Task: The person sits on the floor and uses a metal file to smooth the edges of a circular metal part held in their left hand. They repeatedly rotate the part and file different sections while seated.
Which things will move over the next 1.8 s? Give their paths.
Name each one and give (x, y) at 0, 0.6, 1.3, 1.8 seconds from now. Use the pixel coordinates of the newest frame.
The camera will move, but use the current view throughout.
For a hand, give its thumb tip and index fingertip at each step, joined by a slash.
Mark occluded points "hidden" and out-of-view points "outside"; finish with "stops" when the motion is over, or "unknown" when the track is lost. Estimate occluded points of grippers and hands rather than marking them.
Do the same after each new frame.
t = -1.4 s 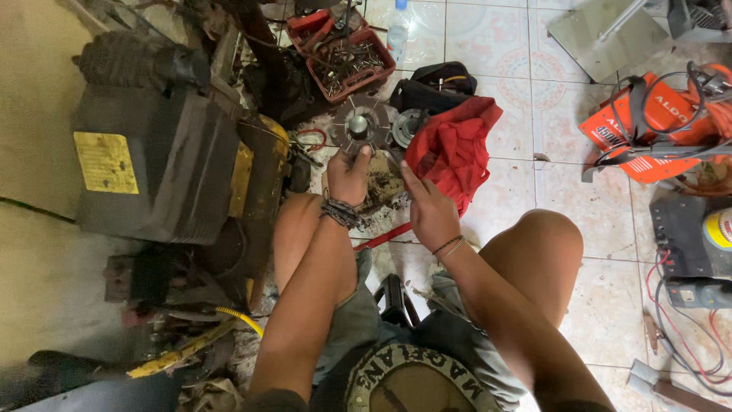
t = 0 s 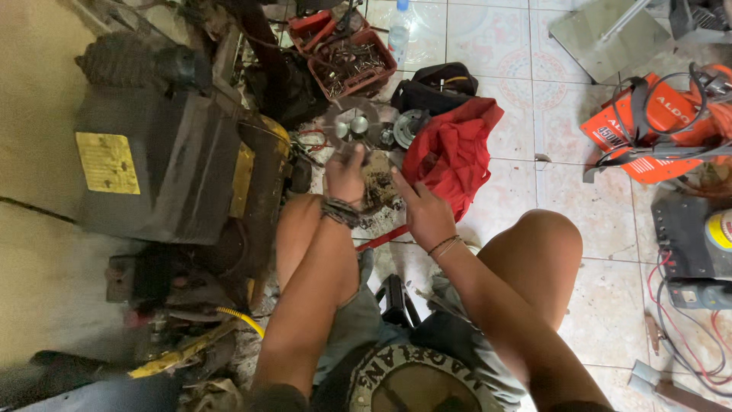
left hand: (362, 137)/(369, 161) (363, 147)/(367, 151) (358, 153)/(363, 160) (366, 149)/(372, 152)

